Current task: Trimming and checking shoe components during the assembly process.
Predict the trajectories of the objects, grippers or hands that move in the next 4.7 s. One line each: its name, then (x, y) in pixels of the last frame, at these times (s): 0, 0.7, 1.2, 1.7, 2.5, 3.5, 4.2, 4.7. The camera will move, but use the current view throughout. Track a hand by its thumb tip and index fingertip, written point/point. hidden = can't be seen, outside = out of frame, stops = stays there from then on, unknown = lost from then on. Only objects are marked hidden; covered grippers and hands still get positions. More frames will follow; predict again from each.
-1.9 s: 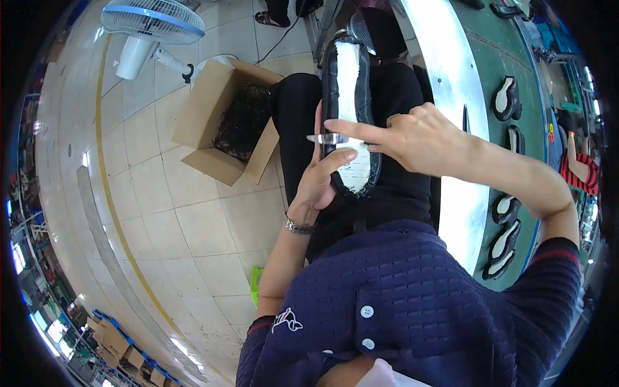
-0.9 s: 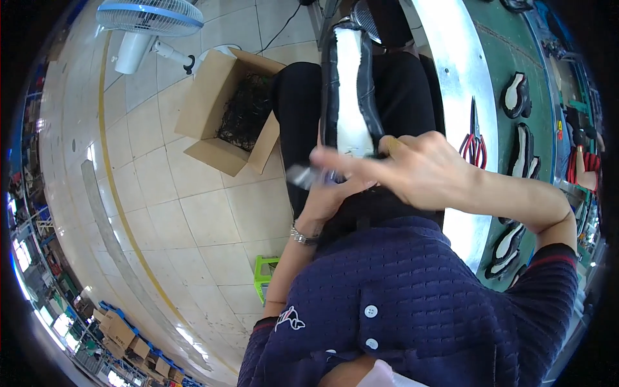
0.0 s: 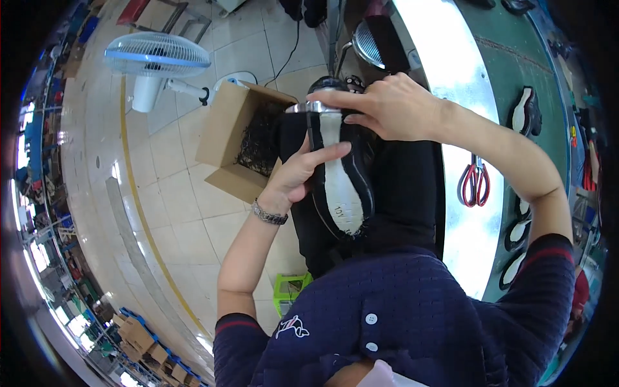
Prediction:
black ankle boot with white insole: (339, 163) (377, 185) (375, 192) (374, 202) (370, 183) (346, 156) (516, 81) (518, 80)
green-handled lasting pliers: (324, 107) (423, 215) (418, 221) (414, 227) (415, 204) (462, 121) stops
left hand: (343, 151)/(337, 129) (363, 187)/(366, 140) (394, 169)/(381, 154) (394, 183)/(379, 169) (374, 148)/(372, 155) (271, 113)/(347, 99) (274, 123)/(258, 119) (285, 118)/(271, 118)
right hand: (352, 120)/(314, 91) (420, 228)/(412, 230) (413, 218)/(410, 240) (400, 236)/(436, 248) (396, 195)/(426, 225) (419, 223)/(397, 171) (512, 86)/(518, 83) outside

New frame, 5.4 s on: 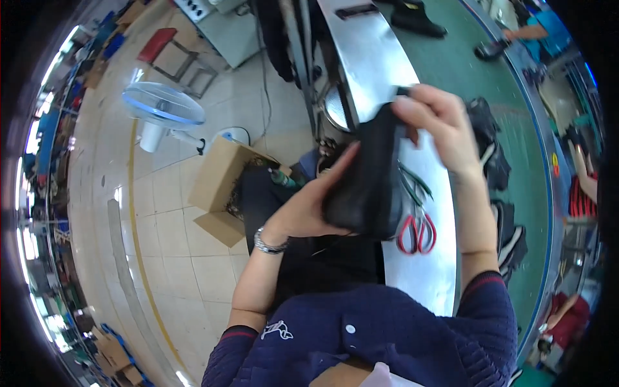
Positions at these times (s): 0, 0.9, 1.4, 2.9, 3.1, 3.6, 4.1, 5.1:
black ankle boot with white insole: (369, 179) (258, 223) (284, 206) (269, 202) (271, 202) (269, 204) (280, 203) (257, 199)
green-handled lasting pliers: (410, 180) (409, 172) (323, 186) (281, 136) (294, 166) (353, 138) (402, 155) (402, 155)
red-handled scissors: (417, 219) (417, 219) (417, 219) (417, 219) (417, 219) (417, 219) (422, 223) (297, 217)
black zip tie: hidden (240, 208) (281, 182) (279, 179) (280, 177) (274, 178) (269, 181) hidden
left hand: (357, 235)/(351, 145) (233, 214)/(253, 210) (278, 189)/(282, 185) (262, 179)/(268, 160) (264, 177)/(268, 163) (263, 177)/(268, 151) (254, 177)/(266, 156) (258, 182)/(254, 184)
right hand: (397, 102)/(405, 120) (413, 185)/(420, 166) (321, 204)/(318, 175) (280, 158)/(263, 113) (298, 174)/(283, 140) (342, 162)/(345, 127) (426, 230)/(438, 223) (299, 229)/(313, 248)

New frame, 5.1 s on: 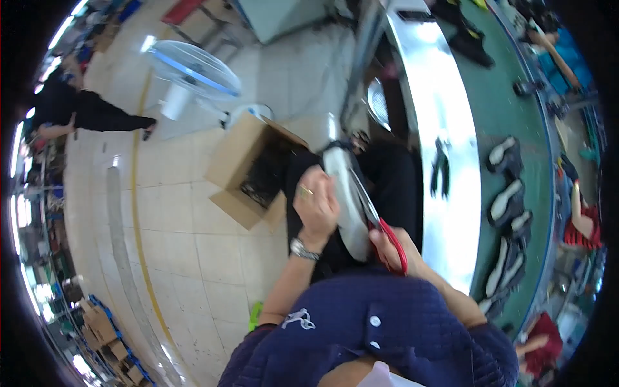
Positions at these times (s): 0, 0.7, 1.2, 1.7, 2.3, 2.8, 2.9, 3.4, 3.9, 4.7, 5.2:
black ankle boot with white insole: (348, 201) (348, 201) (364, 187) (392, 140) (398, 146) (383, 160) (381, 159) (383, 160) (379, 162) (385, 156) (384, 156)
green-handled lasting pliers: (440, 164) (440, 164) (440, 164) (447, 157) (430, 158) (420, 168) (423, 162) (426, 150) (428, 137) (399, 153) (391, 148)
red-handled scissors: (375, 221) (393, 213) hidden hidden (461, 238) stops
left hand: (331, 178)/(326, 179) (292, 142)/(281, 138) (391, 213)/(396, 196) (415, 138)/(407, 130) (398, 168)/(390, 123) (385, 183)/(394, 147) (383, 180)/(392, 148) (390, 180)/(395, 150) (391, 178)/(395, 151) (392, 173)/(390, 153) (371, 180)/(368, 151)
right hand: (371, 231)/(376, 249) (398, 222)/(392, 236) (443, 184)/(451, 182) (435, 157)/(450, 151) (427, 175)/(420, 148) (420, 186)/(422, 159) (431, 181)/(423, 153) (422, 162)/(428, 135) (418, 161)/(425, 131) (405, 172)/(408, 138) (393, 178)/(393, 141)

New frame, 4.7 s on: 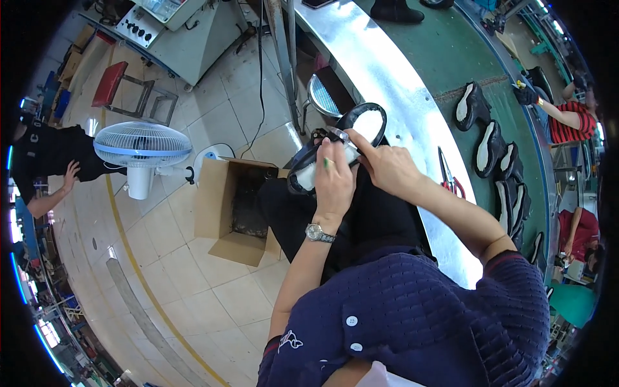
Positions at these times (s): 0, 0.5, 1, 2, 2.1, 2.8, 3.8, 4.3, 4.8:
black ankle boot with white insole: (339, 149) (337, 150) (338, 148) (341, 197) (341, 197) (347, 195) (341, 192) (344, 189) (347, 187)
green-handled lasting pliers: (348, 143) (338, 142) (318, 155) (326, 235) (326, 233) (298, 199) (315, 217) (343, 252) (318, 255)
left hand: (351, 164)/(340, 147) (335, 179)/(319, 155) (329, 188)/(285, 157) (314, 239)/(307, 231) (316, 238)/(307, 230) (320, 213)/(303, 190) (330, 232)/(296, 193) (307, 236)/(311, 208) (334, 234)/(309, 208)
right hand: (362, 158)/(350, 125) (353, 169)/(337, 134) (336, 174)/(321, 139) (357, 233)/(322, 222) (358, 231)/(322, 222) (322, 209)/(279, 187) (340, 216)/(302, 203) (370, 231)/(327, 256) (344, 247)/(299, 246)

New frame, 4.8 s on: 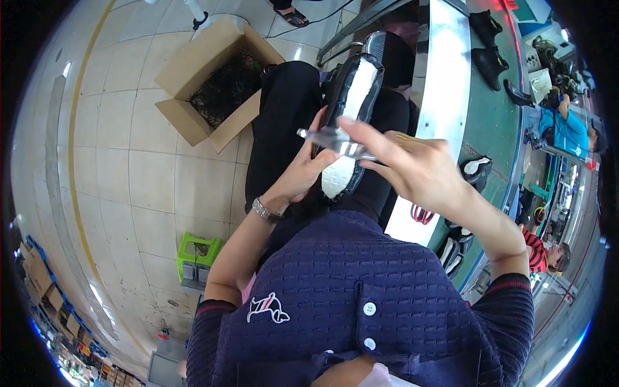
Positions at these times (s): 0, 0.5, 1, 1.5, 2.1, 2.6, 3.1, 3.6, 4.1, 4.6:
black ankle boot with white insole: (348, 128) (346, 128) (339, 123) (321, 132) (336, 121) (393, 117) (485, 138) stops
black ankle boot with white insole: (488, 66) (488, 66) (488, 66) (488, 66) (488, 66) (488, 66) (488, 66) (492, 83) (506, 140) (352, 114)
green-handled lasting pliers: (350, 149) (341, 146) (314, 195) (367, 83) (426, 162) (425, 175) (425, 175) (425, 175) (425, 175) (425, 148)
left hand: (338, 151)/(321, 111) (326, 157)/(318, 125) (343, 189)/(338, 166) (353, 121)/(334, 99) (364, 175)/(368, 84) (448, 160)/(443, 118) (402, 111)/(402, 91) (392, 100)/(390, 88) (444, 162)/(466, 97) (344, 175)/(339, 97)
right hand: (366, 165)/(344, 120) (362, 166)/(337, 123) (358, 192)/(312, 177) (369, 99)/(355, 59) (419, 174)/(430, 159) (440, 184)/(460, 155) (482, 110)/(492, 109) (489, 66)/(488, 70) (543, 127)/(531, 134) (421, 142)/(436, 131)

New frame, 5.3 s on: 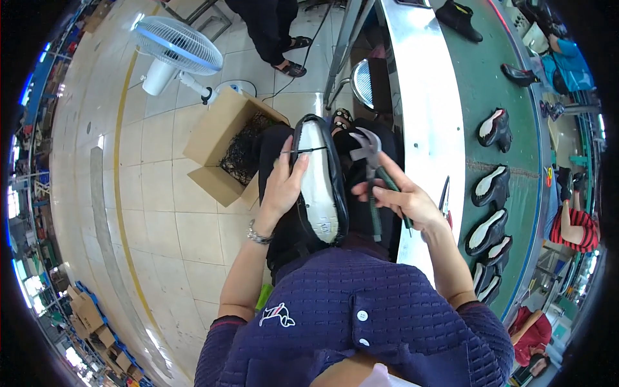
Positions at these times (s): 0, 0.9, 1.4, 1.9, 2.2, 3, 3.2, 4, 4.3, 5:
black ankle boot with white insole: (318, 180) (319, 178) (320, 180) (313, 170) (323, 181) (320, 179) (316, 183) (318, 182) (318, 182) (367, 147)
green-handled lasting pliers: (375, 172) (342, 137) (338, 101) (330, 131) (427, 137) (426, 142) stops
red-handled scissors: (444, 208) (444, 208) (444, 208) (444, 208) (444, 208) (433, 213) (381, 214) (347, 201) (388, 199) (449, 222)
left hand: (307, 157)/(290, 140) (293, 150)/(305, 126) (298, 151)/(307, 129) (291, 127)/(290, 109) (303, 151)/(316, 124) (307, 162)/(301, 133) (303, 155)/(301, 146) (291, 167)/(289, 162) (213, 150)/(211, 147) (378, 152)/(376, 127)
right hand: (376, 190)/(377, 152) (360, 155)/(342, 122) (341, 138)/(338, 86) (346, 149)/(329, 111) (422, 150)/(434, 132) (431, 221)/(428, 217) (382, 247)/(377, 235) (347, 205)/(346, 231) (381, 218)/(384, 217) (418, 154)/(436, 147)

